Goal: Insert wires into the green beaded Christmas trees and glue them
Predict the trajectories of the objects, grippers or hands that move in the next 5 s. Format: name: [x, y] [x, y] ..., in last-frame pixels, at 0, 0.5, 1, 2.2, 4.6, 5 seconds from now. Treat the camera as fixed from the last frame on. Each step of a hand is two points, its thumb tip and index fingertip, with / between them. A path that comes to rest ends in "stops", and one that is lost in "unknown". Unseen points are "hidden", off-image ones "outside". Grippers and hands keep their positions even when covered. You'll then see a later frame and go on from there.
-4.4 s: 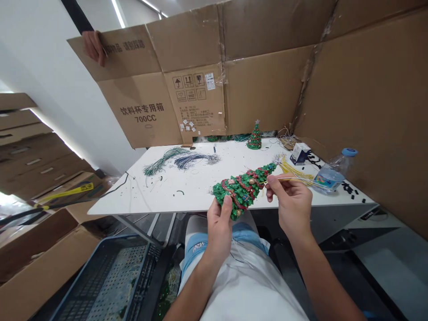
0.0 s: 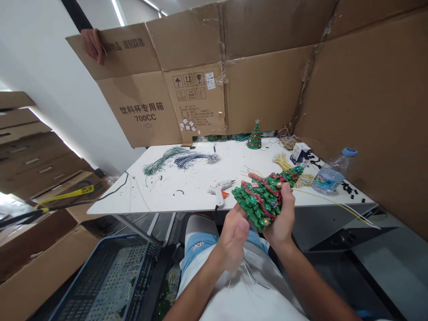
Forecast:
green beaded Christmas tree with red garland: [263, 196] [260, 201] [257, 199] [253, 202] [269, 200] [269, 201]
yellow and white LED wire: [328, 206] [332, 208] [338, 208] [312, 187] [316, 200] [319, 203]
left hand: [245, 218]/[271, 205] [241, 213]/[262, 200] [234, 216]/[249, 202] [233, 210]/[250, 199] [243, 205]/[256, 206] [240, 201]/[256, 211]

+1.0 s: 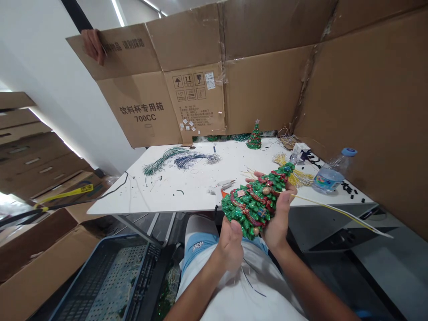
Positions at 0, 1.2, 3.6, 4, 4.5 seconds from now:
green beaded Christmas tree with red garland: [255, 201] [252, 203] [267, 201] [268, 202] [271, 203]
yellow and white LED wire: [337, 210] [311, 188] [314, 201] [318, 204] [324, 208]
left hand: [232, 217]/[248, 203] [232, 212]/[249, 200] [242, 206]/[255, 207] [239, 202]/[255, 212] [260, 211]/[258, 207]
right hand: [284, 190]/[275, 178] [271, 183]/[268, 188] [307, 180]/[280, 183] [313, 181]/[283, 185] [317, 184]/[286, 187]

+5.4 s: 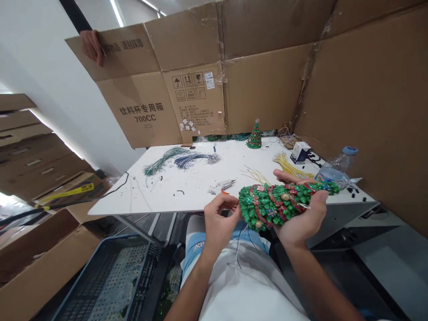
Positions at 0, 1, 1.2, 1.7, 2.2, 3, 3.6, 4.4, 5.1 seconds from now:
green beaded Christmas tree with red garland: [278, 202] [273, 205] [271, 208] [266, 217] [275, 208] [250, 196] [235, 194] stops
yellow and white LED wire: [303, 205] [301, 203] [299, 206] [302, 216] [309, 202] [273, 189] [266, 183] [263, 193] [262, 193]
left hand: [242, 206]/[240, 204] [250, 211]/[252, 221] [255, 216]/[257, 220] [255, 220]/[250, 207] [246, 214]/[251, 215] [236, 203]/[245, 203] [225, 205]/[229, 195] [225, 207]/[231, 201] [224, 207]/[230, 200]
right hand: [326, 190]/[297, 187] [324, 187]/[289, 187] [324, 186]/[291, 188] [315, 189]/[282, 194] [327, 184]/[292, 186] [280, 180]/[264, 175] [269, 179]/[270, 189] [269, 197]/[267, 198] [271, 196]/[266, 198]

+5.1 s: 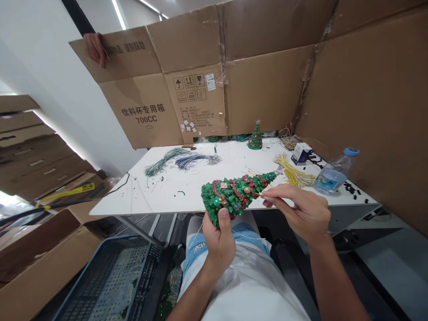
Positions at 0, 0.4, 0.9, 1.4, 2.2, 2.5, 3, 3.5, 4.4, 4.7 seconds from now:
yellow and white LED wire: [259, 193] [258, 193] [250, 193] [251, 190] [251, 191] [252, 190] [254, 189] [256, 188] [253, 194] [251, 195]
left hand: [221, 208]/[227, 201] [222, 208]/[227, 202] [221, 209]/[223, 202] [216, 208]/[220, 202] [219, 211]/[224, 206] [227, 215]/[225, 207] [237, 217]/[236, 212] [242, 217]/[240, 211] [216, 204]/[221, 206] [214, 207]/[219, 207]
right hand: [268, 197]/[262, 199] [267, 196]/[262, 199] [255, 195]/[253, 197] [260, 196]/[256, 195] [256, 195]/[254, 196] [256, 192]/[254, 196] [255, 188]/[253, 194] [256, 189]/[255, 194] [258, 199]/[252, 200] [256, 199]/[253, 203]

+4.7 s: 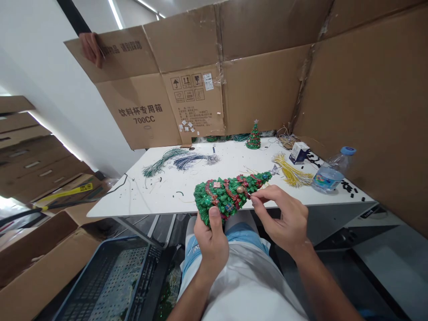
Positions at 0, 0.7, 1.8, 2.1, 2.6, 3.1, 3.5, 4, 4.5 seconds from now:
green beaded Christmas tree with red garland: [227, 196] [226, 198] [235, 198] [244, 200] [247, 202] [248, 203] [248, 203] [235, 199] [230, 198]
left hand: [212, 207]/[218, 207] [213, 212]/[219, 214] [217, 215]/[229, 207] [225, 221]/[234, 202] [222, 213]/[230, 197] [222, 218]/[236, 200] [221, 218]/[235, 201] [217, 215]/[223, 195] [221, 216]/[220, 196]
right hand: [254, 199]/[251, 202] [253, 199]/[252, 201] [261, 195]/[235, 185] [272, 197]/[255, 175] [270, 196]/[258, 181] [272, 199]/[259, 186] [273, 197]/[257, 186] [265, 187]/[263, 176] [258, 193]/[257, 194]

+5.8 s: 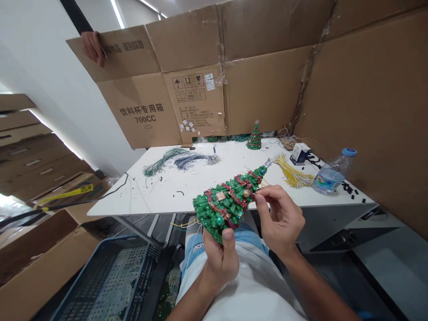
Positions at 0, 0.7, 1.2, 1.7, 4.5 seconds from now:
green beaded Christmas tree with red garland: [227, 202] [227, 204] [225, 202] [225, 201] [247, 215]
left hand: [226, 228]/[227, 214] [230, 233]/[230, 216] [228, 230]/[230, 216] [221, 220]/[223, 205] [221, 232]/[227, 217]
right hand: [259, 197]/[255, 198] [259, 198]/[256, 199] [256, 196]/[253, 198] [254, 195]/[252, 198] [275, 213]/[260, 187]

